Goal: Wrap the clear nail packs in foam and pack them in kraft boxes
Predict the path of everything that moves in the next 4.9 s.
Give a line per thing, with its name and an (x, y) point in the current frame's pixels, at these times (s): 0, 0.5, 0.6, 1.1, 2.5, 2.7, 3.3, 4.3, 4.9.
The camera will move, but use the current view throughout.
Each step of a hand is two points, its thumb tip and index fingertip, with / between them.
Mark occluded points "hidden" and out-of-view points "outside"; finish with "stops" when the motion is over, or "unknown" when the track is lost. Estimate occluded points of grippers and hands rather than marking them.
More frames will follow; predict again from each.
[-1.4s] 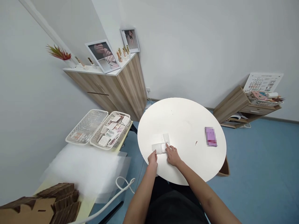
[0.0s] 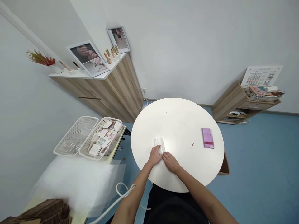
nail pack wrapped in white foam: (160, 146) (159, 148) (159, 147) (156, 142) (164, 130) stops
kraft cardboard mailer box: outside outside outside outside outside outside outside (35, 222) (142, 138)
left hand: (160, 154)/(161, 146) (157, 143)/(157, 143) (155, 143)/(156, 144) (159, 156)/(158, 146) (89, 215)/(93, 209) outside outside outside (128, 184)/(134, 171)
right hand: (166, 160)/(160, 155) (164, 156)/(159, 154) (164, 156)/(160, 154) (160, 138)/(158, 137) (119, 169)/(115, 166) (80, 219)/(74, 218) outside outside (155, 168)/(144, 162)

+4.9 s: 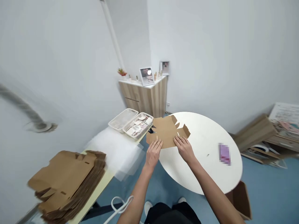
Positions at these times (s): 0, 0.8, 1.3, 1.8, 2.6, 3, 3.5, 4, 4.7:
kraft cardboard mailer box: (166, 132) (189, 153) (187, 149) stops
left hand: (158, 148)/(164, 142) (180, 164)/(183, 166) (185, 161)/(186, 164) (185, 161)/(186, 164) (185, 162)/(190, 147) stops
right hand: (179, 145)/(172, 138) (195, 169)/(192, 169) (195, 156)/(194, 154) (195, 146)/(195, 145) (195, 147)/(194, 146) (198, 148)/(199, 144) (194, 159)/(192, 152) (200, 166)/(199, 159) (196, 161)/(195, 156)

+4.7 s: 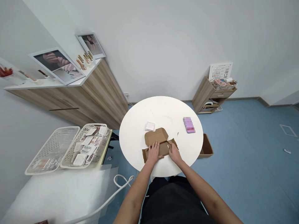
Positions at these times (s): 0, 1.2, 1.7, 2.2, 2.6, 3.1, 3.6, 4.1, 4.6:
left hand: (163, 156)/(160, 141) (164, 157)/(159, 141) (165, 158)/(161, 142) (167, 158)/(164, 142) (152, 155)/(151, 155) (155, 153)/(156, 154) (154, 153)/(157, 151) (153, 153)/(154, 145) (149, 152)/(151, 155)
right hand: (170, 150)/(168, 145) (166, 148)/(168, 150) (170, 148)/(171, 146) (169, 158)/(165, 141) stops

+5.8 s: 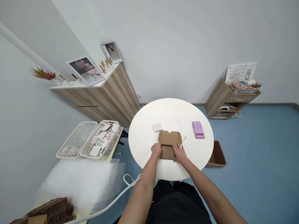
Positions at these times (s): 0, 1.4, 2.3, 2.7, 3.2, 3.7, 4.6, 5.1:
nail pack wrapped in white foam: (157, 128) (157, 126) (172, 146) (170, 147) (170, 147) (170, 147) (170, 147) hidden
kraft cardboard mailer box: (169, 146) (171, 142) (172, 141) (174, 142) (171, 141) (171, 141) (172, 145) (171, 144)
left hand: (161, 150)/(160, 148) (157, 126)/(155, 127) (168, 149)/(169, 144) (164, 141)/(163, 138) (162, 132)/(162, 127) (161, 134)/(164, 131) (161, 145)/(165, 139) (160, 149)/(165, 141)

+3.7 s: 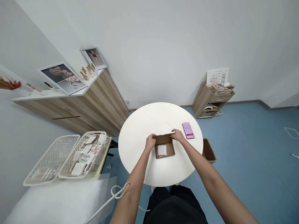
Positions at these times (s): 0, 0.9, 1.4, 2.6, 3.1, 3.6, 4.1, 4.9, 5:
kraft cardboard mailer box: (164, 146) (166, 150) (164, 149) (162, 148) (162, 147) (162, 148) (161, 149) (177, 153) (195, 155)
left hand: (153, 140)/(156, 137) (155, 151)/(158, 145) (154, 156)/(158, 147) (153, 150)/(154, 146) (153, 143)/(154, 147) (155, 145)/(154, 146) (152, 151)/(153, 144) (170, 156)/(174, 149) (187, 157)/(190, 151)
right hand: (172, 137)/(171, 133) (176, 148)/(172, 144) (177, 151)/(172, 146) (173, 147)/(170, 144) (169, 140)/(169, 144) (170, 143)/(168, 142) (170, 148)/(169, 143) (182, 156)/(179, 151) (202, 159)/(198, 150)

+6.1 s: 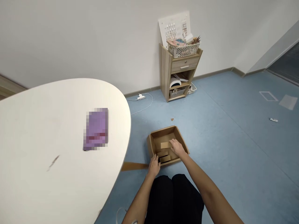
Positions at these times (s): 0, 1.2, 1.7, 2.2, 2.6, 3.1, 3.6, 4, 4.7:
kraft cardboard mailer box: (166, 145) (162, 151) (163, 149) (160, 151) (160, 151) hidden hidden hidden hidden
left hand: (158, 163)/(158, 155) (161, 157)/(160, 153) (162, 157)/(162, 152) (167, 156)/(168, 151) (173, 178)/(178, 169) unknown
right hand: (172, 147)/(169, 143) (161, 149)/(161, 149) (164, 147)/(164, 144) (173, 148)/(171, 146) (175, 163)/(171, 161) outside unknown

